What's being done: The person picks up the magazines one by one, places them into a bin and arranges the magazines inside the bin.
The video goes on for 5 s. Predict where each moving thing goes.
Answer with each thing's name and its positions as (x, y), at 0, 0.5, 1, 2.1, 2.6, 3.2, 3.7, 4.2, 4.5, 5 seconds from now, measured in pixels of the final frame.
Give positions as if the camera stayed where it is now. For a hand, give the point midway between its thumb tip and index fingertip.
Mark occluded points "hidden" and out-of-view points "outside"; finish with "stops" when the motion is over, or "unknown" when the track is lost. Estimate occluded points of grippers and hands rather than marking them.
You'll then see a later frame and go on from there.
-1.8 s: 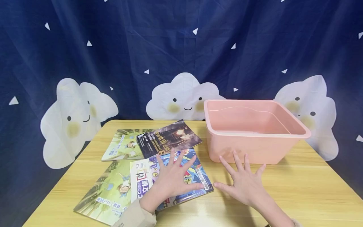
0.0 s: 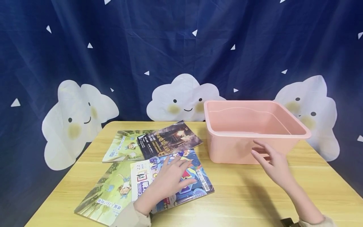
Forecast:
left hand: (194, 172) (192, 173) (183, 172) (163, 172) (152, 172) (143, 179) (144, 182) (142, 181) (141, 180) (142, 175)
right hand: (253, 148) (276, 143) (303, 136) (309, 131) stops

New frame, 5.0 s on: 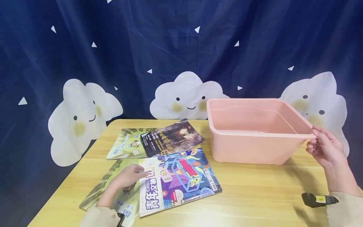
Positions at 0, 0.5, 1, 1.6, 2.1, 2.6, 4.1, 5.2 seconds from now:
colorful purple and blue magazine: (178, 178) (180, 178) (182, 176) (185, 174) (183, 169) (176, 159) (190, 120) (228, 113)
left hand: (144, 173) (147, 174) (150, 166) (154, 165) (153, 160) (147, 151) (151, 119) (197, 107)

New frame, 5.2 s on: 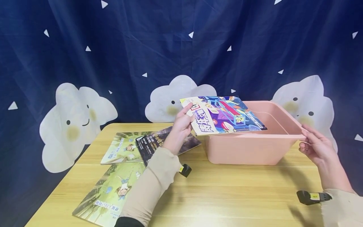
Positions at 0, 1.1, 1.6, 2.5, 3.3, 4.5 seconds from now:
colorful purple and blue magazine: (222, 115) (246, 117) (242, 129) (236, 132) stops
left hand: (192, 109) (220, 108) (221, 109) (216, 108) (193, 117) (144, 133)

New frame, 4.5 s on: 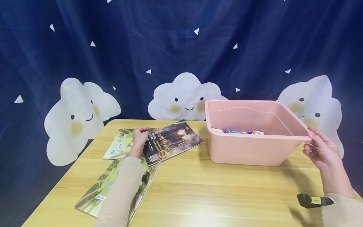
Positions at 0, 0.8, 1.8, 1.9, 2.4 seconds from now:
dark magazine with gold lettering: (171, 140) (171, 141) (176, 135) (176, 135) (171, 133)
left hand: (147, 130) (137, 140) (152, 137) (152, 137) (147, 135)

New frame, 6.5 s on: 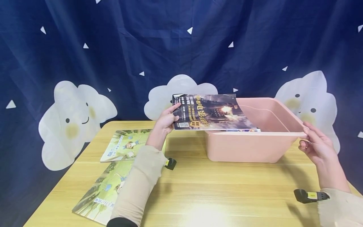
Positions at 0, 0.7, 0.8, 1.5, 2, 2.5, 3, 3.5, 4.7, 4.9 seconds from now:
dark magazine with gold lettering: (211, 112) (209, 112) (209, 112) (211, 114) (218, 119) (208, 132) stops
left hand: (178, 110) (179, 110) (179, 110) (183, 111) (193, 109) (192, 106) (178, 105) (170, 111) (133, 128) (128, 131)
right hand: (304, 127) (283, 128) (278, 128) (268, 129) stops

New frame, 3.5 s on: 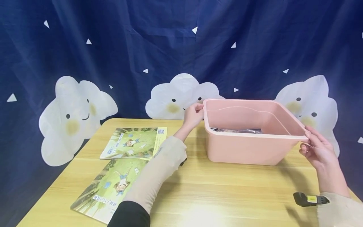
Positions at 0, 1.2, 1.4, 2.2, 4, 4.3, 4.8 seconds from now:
green illustrated magazine: (134, 143) (134, 143) (134, 143) (134, 143) hidden (139, 142) (145, 140)
left hand: (202, 107) (161, 124) (155, 126) (127, 128) unknown

